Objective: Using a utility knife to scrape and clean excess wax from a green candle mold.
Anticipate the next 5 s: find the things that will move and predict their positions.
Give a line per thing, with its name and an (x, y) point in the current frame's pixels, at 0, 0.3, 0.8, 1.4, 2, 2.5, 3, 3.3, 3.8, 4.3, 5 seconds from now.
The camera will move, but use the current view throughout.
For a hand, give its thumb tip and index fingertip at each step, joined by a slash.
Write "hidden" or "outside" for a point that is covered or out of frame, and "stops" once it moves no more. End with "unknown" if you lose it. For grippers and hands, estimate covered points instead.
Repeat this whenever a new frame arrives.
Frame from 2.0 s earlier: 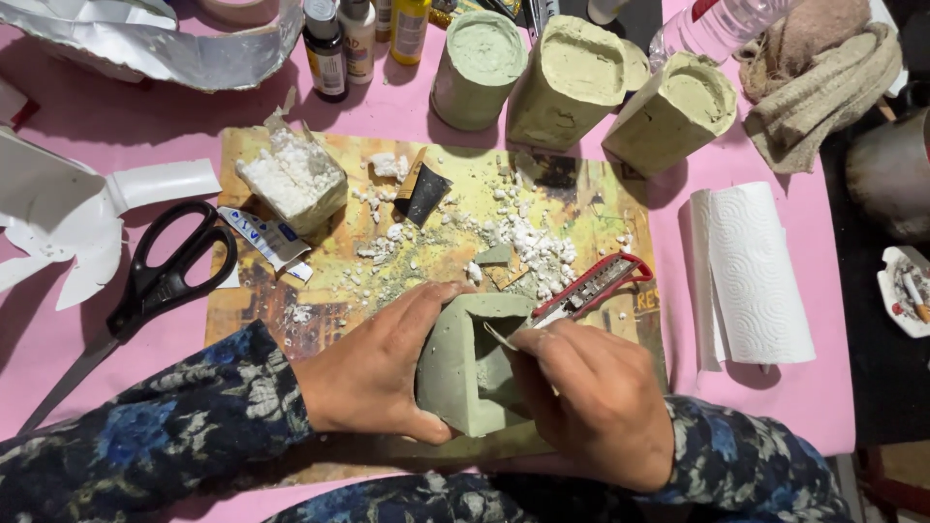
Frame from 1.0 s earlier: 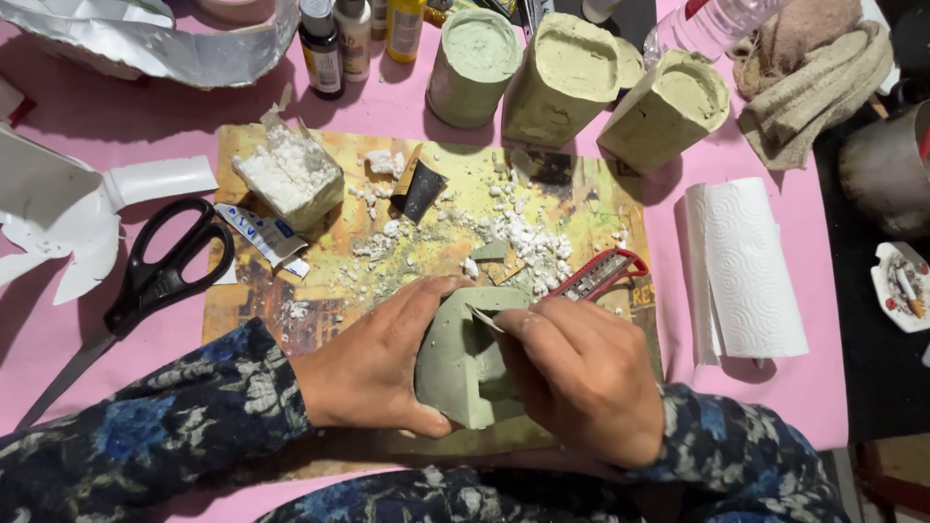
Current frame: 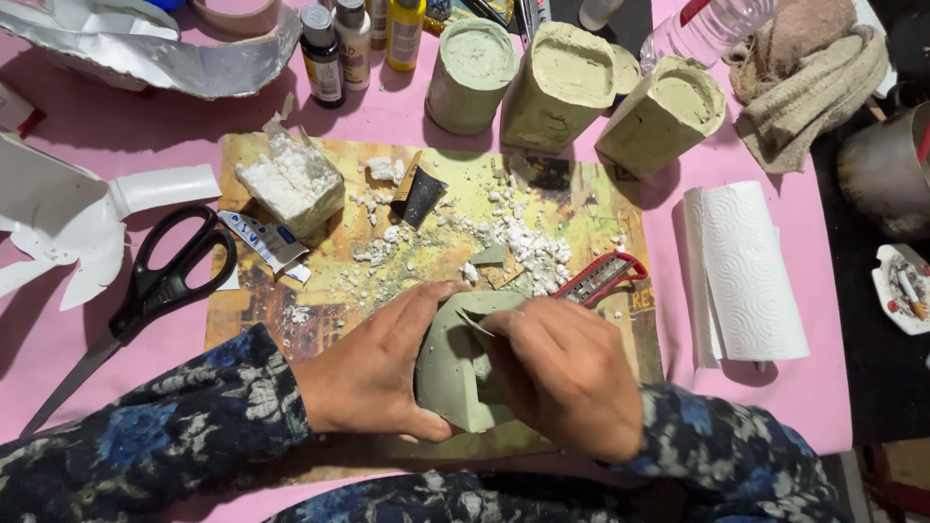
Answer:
small folded sandpaper piece: (477, 323) (464, 317) (490, 329) (454, 328) (476, 326) (462, 323) (454, 325) (493, 332) (463, 325) (466, 329) (453, 338)
right hand: (492, 343)/(495, 326) (489, 340)/(485, 312) (519, 360)/(511, 326) (491, 373)/(470, 317) (508, 365)/(491, 320) (499, 356)/(476, 312) (498, 366)/(473, 314) (526, 361)/(509, 325) (496, 359)/(476, 318) (511, 355)/(489, 314) (495, 387)/(466, 328)

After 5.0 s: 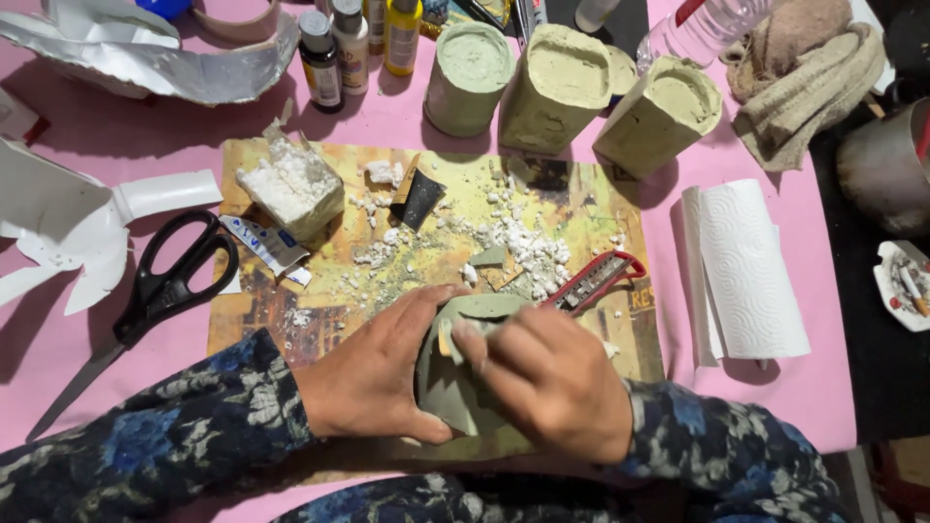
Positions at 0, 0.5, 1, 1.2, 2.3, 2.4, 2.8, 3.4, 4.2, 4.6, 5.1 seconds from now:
small folded sandpaper piece: (450, 337) (480, 335) (485, 344) (452, 324) (515, 330) (506, 332) (501, 357) (506, 353) (500, 361) (540, 320) (501, 360)
left hand: (444, 435)/(459, 288) (446, 433)/(458, 289) (443, 434)/(458, 290) (447, 437)/(459, 289) (424, 479)/(452, 297) (418, 459)/(446, 302) (424, 465)/(440, 300) (426, 465)/(440, 300) (429, 467)/(436, 295) (424, 461)/(438, 303) (422, 464)/(446, 308)
right hand: (492, 386)/(463, 327) (503, 382)/(483, 327) (527, 384)/(494, 340) (496, 366)/(470, 316) (543, 311)/(527, 309) (550, 317)/(515, 318) (528, 331)/(515, 335) (519, 359)/(510, 346) (522, 361)/(512, 350) (543, 321)/(545, 305) (516, 353)/(517, 337)

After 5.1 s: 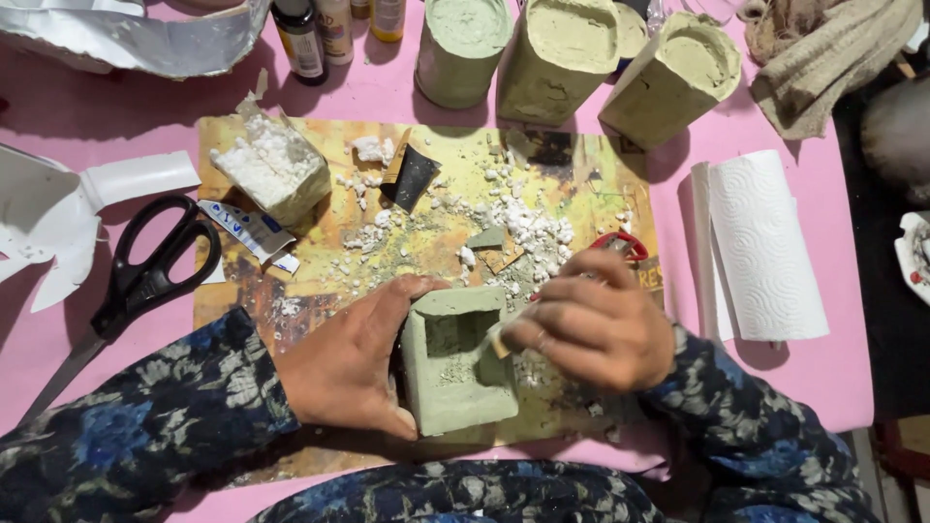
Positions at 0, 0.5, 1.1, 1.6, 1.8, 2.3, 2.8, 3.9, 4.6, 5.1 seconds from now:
small folded sandpaper piece: (500, 338) (498, 334) (497, 330) (543, 302) (507, 319) (465, 322) (468, 305) (471, 317) (460, 318) (439, 309)
left hand: (421, 442)/(442, 285) (428, 438)/(433, 274) (429, 437)/(435, 271) (423, 439)/(432, 271) (428, 435)/(436, 273) (419, 436)/(436, 280) (420, 432)/(425, 270) (423, 430)/(437, 274) (422, 432)/(440, 278) (426, 429)/(423, 268)
right hand: (515, 331)/(516, 315) (514, 333)/(509, 318) (505, 328)/(512, 317) (561, 293)/(549, 289) (528, 313)/(520, 303) (487, 321)/(491, 313) (472, 321)/(483, 309) (477, 324)/(488, 309) (464, 324)/(480, 321) (448, 321)/(468, 308)

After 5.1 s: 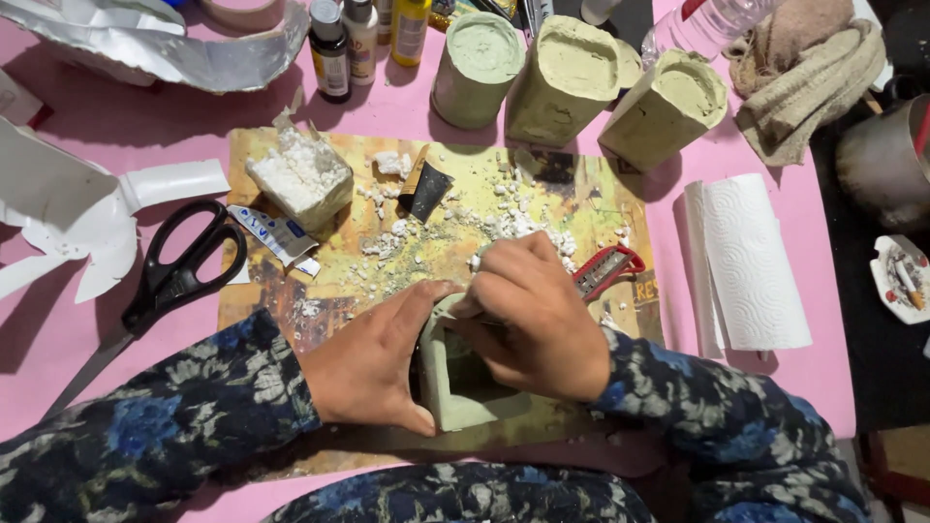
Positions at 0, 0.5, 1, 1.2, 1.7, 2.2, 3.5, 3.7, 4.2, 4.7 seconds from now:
green square hollow candle mold: (474, 363) (473, 362) (473, 362) (473, 362) (473, 362) (470, 364) (471, 363) (468, 365) (467, 361) (432, 325)
red utility knife: (604, 272) (604, 272) (604, 272) (604, 272) (604, 272) (604, 272) (604, 272) (604, 272) (604, 272) (566, 286)
small folded sandpaper piece: (455, 311) (598, 273) (594, 282) (592, 286) (558, 299) (529, 296) (505, 328) (478, 327) (614, 258) (563, 240)
left hand: (434, 433)/(439, 274) (431, 457)/(460, 276) (481, 295)/(486, 266) (471, 384)/(504, 312) (434, 454)/(464, 256) (429, 438)/(460, 292) (423, 433)/(459, 291) (422, 434)/(462, 292) (423, 447)/(459, 279) (383, 389)/(445, 250)
right hand: (463, 323)/(483, 309) (579, 274)/(591, 270) (566, 282)/(575, 280) (566, 288)/(575, 281) (550, 304)/(547, 287) (565, 267)/(526, 284) (492, 342)/(505, 325) (473, 340)/(498, 327) (606, 262)/(619, 251) (555, 330)/(518, 309)

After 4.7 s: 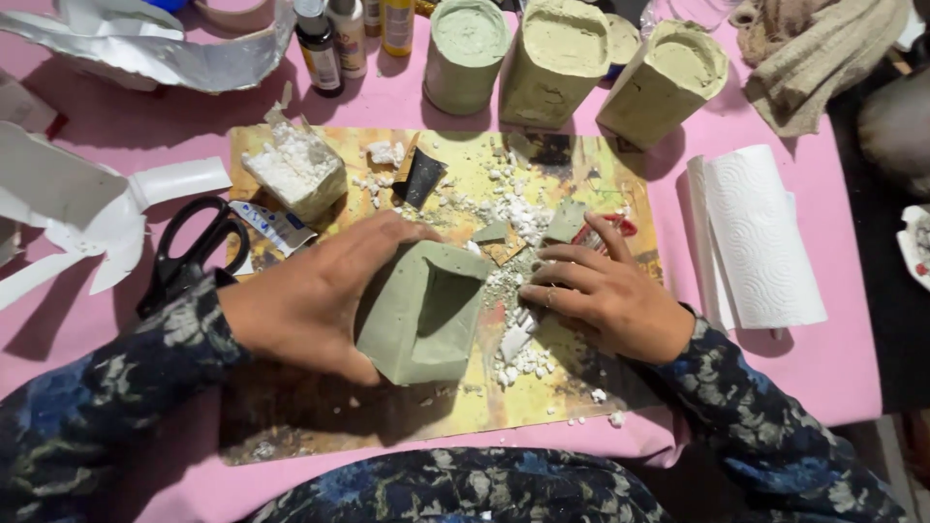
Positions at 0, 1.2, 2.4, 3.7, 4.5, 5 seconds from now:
green square hollow candle mold: (423, 312) (403, 292) (422, 321) (436, 335) (415, 360) (400, 305)
red utility knife: (571, 269) (530, 290) (564, 304) (587, 304) (523, 298) (501, 311)
left hand: (378, 376)/(432, 236) (411, 379)/(358, 266) (422, 394)/(386, 261) (382, 349)/(462, 219) (383, 205)/(453, 268) (410, 393)/(398, 277)
right hand: (561, 315)/(520, 294) (483, 342)/(464, 269) (534, 265)/(529, 217) (559, 289)/(557, 312) (484, 397)/(467, 262) (445, 384)/(449, 265)

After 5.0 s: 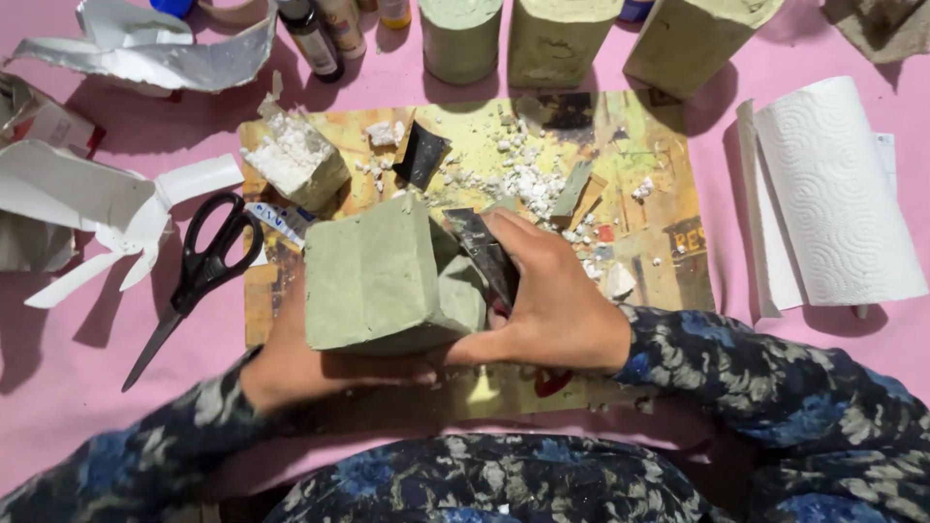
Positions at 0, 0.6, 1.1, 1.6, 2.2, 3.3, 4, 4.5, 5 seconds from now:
green square hollow candle mold: (392, 279) (370, 289) (380, 295) (380, 292) (382, 294) (387, 290) (393, 291) (396, 294) (404, 319)
red utility knife: (501, 283) (544, 319) (604, 391) (601, 390) (604, 398) (589, 419) (596, 424) (595, 429) (480, 295)
left hand: (418, 366)/(405, 248) (354, 311)/(384, 232) (367, 367)/(398, 248) (361, 363)/(397, 258) (371, 367)/(401, 267) (381, 363)/(402, 250) (385, 364)/(403, 250) (385, 366)/(402, 245) (404, 356)/(410, 254)
right hand: (448, 359)/(451, 234) (499, 299)/(529, 312) (492, 301)/(521, 330) (486, 304)/(518, 336) (495, 321)/(515, 358) (472, 333)/(498, 368) (477, 331)/(496, 369) (474, 334)/(495, 370) (479, 316)/(517, 328)

